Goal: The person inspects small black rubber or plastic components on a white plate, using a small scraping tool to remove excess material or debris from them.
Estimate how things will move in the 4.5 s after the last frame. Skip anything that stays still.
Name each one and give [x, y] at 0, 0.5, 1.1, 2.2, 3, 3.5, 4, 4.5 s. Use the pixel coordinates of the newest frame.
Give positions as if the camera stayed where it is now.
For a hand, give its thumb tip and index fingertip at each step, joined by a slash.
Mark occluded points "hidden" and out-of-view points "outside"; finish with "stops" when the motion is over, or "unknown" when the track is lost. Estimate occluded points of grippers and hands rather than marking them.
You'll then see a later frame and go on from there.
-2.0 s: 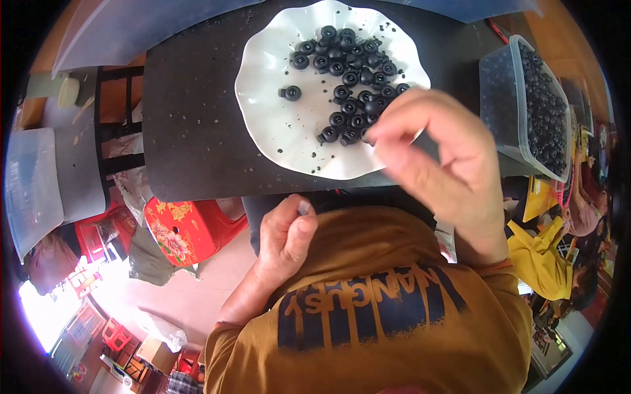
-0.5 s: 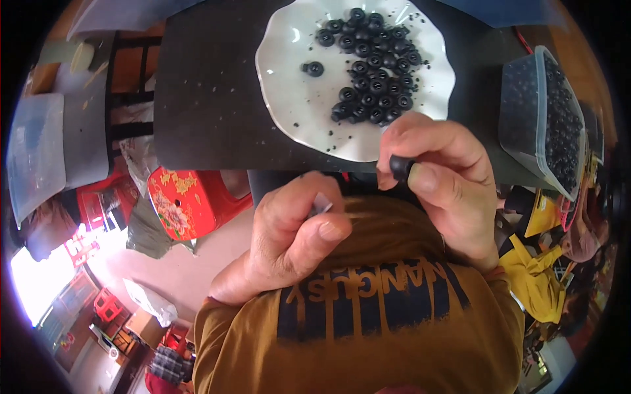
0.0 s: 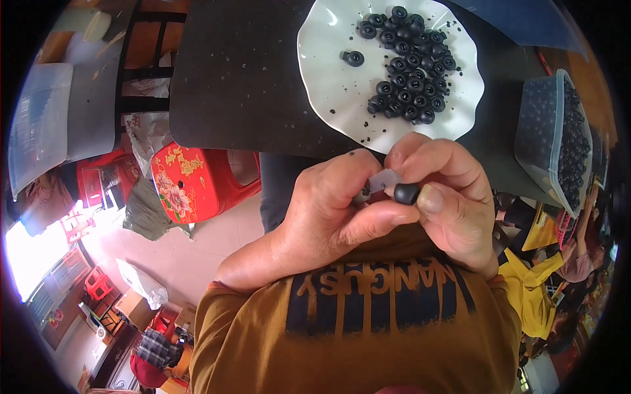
small metal scraping blade: [381, 182] [390, 194] [392, 197] [387, 215] [344, 205] [341, 209] [364, 210] [383, 209]
small round black component: [406, 193] [409, 200] [402, 215] [397, 218] [409, 221] hidden hidden hidden
left hand: [410, 224]/[383, 190] [416, 232]/[373, 195] [414, 238]/[368, 195] [412, 235]/[363, 197] [370, 244]/[338, 205] [353, 229]/[338, 210] [362, 240]/[351, 210] [386, 237]/[364, 215]
right hand: [434, 192]/[405, 174] [428, 195]/[404, 177] [426, 201]/[401, 196] [415, 206]/[399, 204] [432, 192]/[404, 201] unknown

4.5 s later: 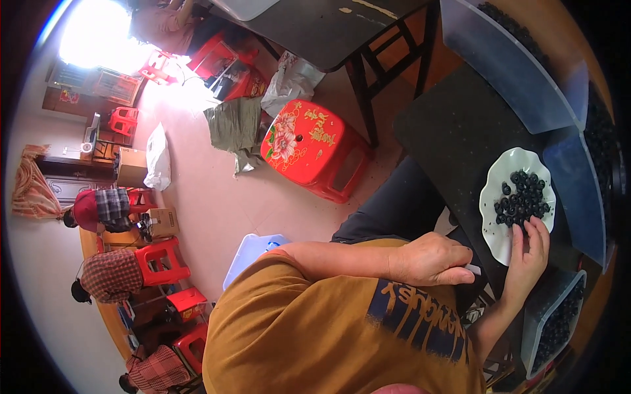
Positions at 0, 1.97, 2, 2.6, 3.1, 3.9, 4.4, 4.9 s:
small metal scraping blade: [472, 269] [485, 263] [485, 263] [478, 265] [471, 267] [462, 248] [457, 247] [462, 260]
small round black component: [525, 223] [495, 266] [495, 266] [490, 265] [484, 264] hidden hidden hidden
left hand: [469, 282]/[454, 268] [483, 291]/[474, 257] [483, 291]/[474, 257] [480, 285]/[467, 253] [474, 285]/[462, 255] [463, 265]/[444, 257] [459, 257]/[439, 256] [467, 269]/[449, 268]
right hand: [524, 228]/[531, 223] [505, 266]/[502, 264] [504, 267]/[502, 265] [500, 264]/[496, 267] [495, 263]/[490, 268] unknown

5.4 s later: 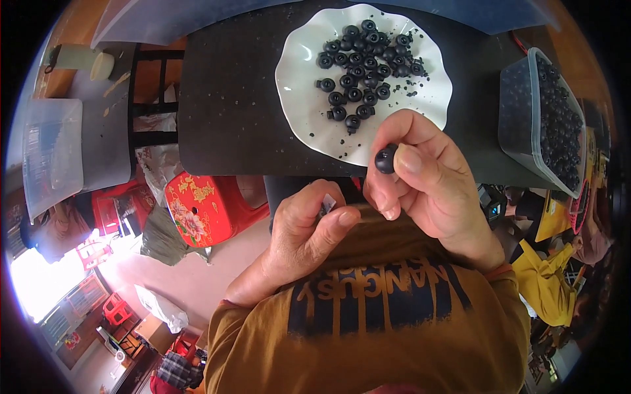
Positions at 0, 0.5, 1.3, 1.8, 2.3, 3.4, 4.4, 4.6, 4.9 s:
small metal scraping blade: [328, 203] [334, 204] [332, 210] [337, 213] [334, 226] [334, 230] [331, 208] [333, 211] [338, 218]
small round black component: [386, 160] [351, 193] [345, 210] [344, 214] [340, 222] [346, 199] [337, 210] [337, 214] [338, 219]
left hand: [352, 215]/[340, 215] [367, 232]/[335, 205] [368, 237]/[329, 205] [364, 235]/[330, 200] [369, 244]/[328, 212] [360, 253]/[318, 217] [365, 240]/[321, 200] [367, 236]/[321, 203] [370, 234]/[324, 209]
right hand: [412, 152]/[379, 150] [370, 172]/[357, 180] [363, 198]/[353, 198] [367, 206]/[360, 208] [363, 211]/[357, 209] [355, 176]/[344, 188] [353, 191]/[336, 195] [353, 202]/[341, 202] [353, 204]/[345, 201]

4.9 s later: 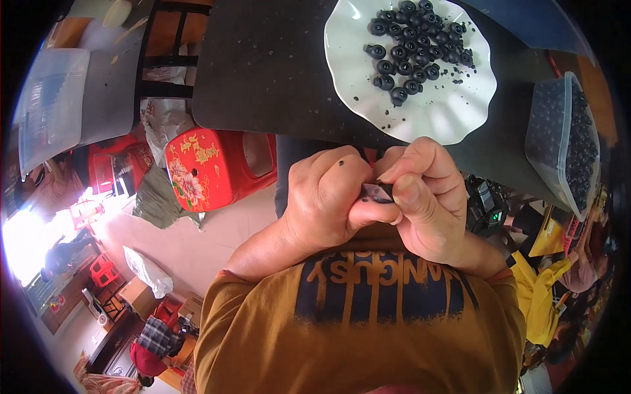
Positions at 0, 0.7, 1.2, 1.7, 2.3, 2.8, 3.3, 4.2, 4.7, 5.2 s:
small metal scraping blade: [375, 193] [379, 176] [354, 171] [376, 182] [367, 179] [397, 160] [405, 178] [396, 186] [390, 207] [382, 205]
small round black component: [432, 71] [432, 71] [432, 71] [432, 64] [445, 71] [450, 167] [423, 184] [405, 191] [397, 197] hidden
left hand: [409, 216]/[359, 181] [393, 195]/[366, 192] [369, 184]/[357, 182] [394, 195]/[376, 191] [392, 198]/[370, 192] [407, 186]/[399, 179] [434, 218]/[397, 179] [422, 225]/[386, 180] [422, 222]/[381, 186] [409, 221]/[377, 203]

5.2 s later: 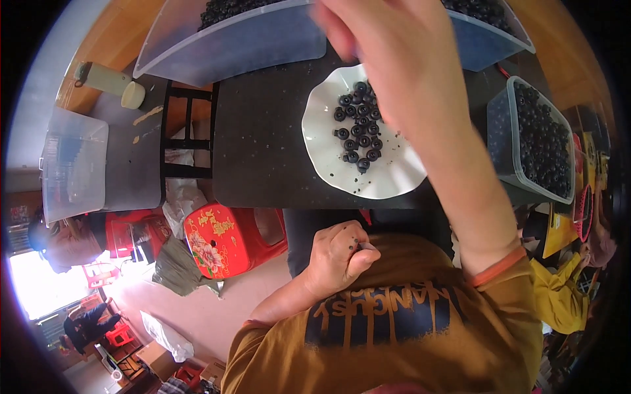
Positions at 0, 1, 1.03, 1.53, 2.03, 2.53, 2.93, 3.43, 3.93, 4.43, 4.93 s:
small metal scraping blade: [363, 246] [371, 238] [371, 239] [360, 228] [360, 223] [363, 224] [363, 224] [367, 229] [373, 231] [336, 236] [336, 237]
small round black component: [407, 125] [412, 125] [412, 126] [387, 201] [367, 216] [366, 224] [365, 222] [366, 225] [366, 222] [347, 163] hidden
left hand: [384, 254]/[360, 246] [387, 245]/[368, 241] [387, 245]/[368, 241] [384, 240]/[364, 231] [383, 244]/[354, 224] [389, 248]/[355, 222] [388, 247]/[355, 222] [387, 244]/[354, 220] [394, 240]/[358, 222] [355, 239]/[340, 240] [356, 241]/[342, 244]
right hand: [322, 2]/[328, 15] [414, 133]/[418, 124] [414, 133]/[417, 124] [394, 208]/[384, 195] [382, 215]/[367, 210] [382, 217]/[368, 220] [382, 214]/[366, 217] [380, 218]/[366, 224] [385, 214]/[371, 217] [377, 163]/[365, 156] [360, 51]/[357, 39]

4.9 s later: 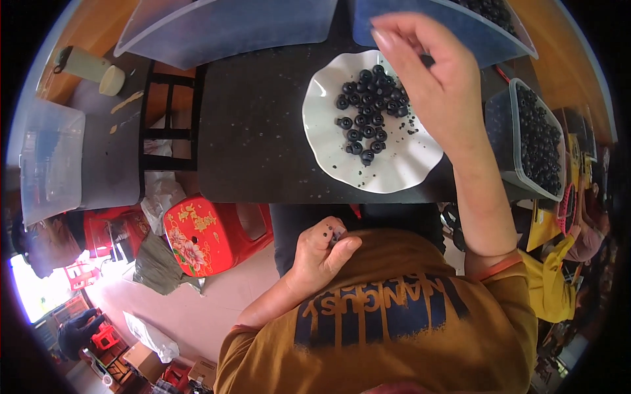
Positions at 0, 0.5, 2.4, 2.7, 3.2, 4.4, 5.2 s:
small metal scraping blade: [336, 236] [358, 233] [371, 225] [372, 224] [376, 227] [333, 233] [354, 229]
small round black component: [406, 91] [404, 98] [379, 229] [379, 229] [380, 231] hidden hidden
left hand: [359, 240]/[341, 243] [379, 233]/[361, 239] [396, 256]/[362, 225] [397, 254]/[364, 222] [398, 251]/[364, 225] [335, 248]/[336, 252] [355, 241]/[351, 249]
right hand: [388, 38]/[383, 25] [417, 107]/[411, 95] [393, 221]/[375, 218] [394, 223]/[376, 220] [396, 222]/[381, 222] outside [413, 143]/[417, 135]

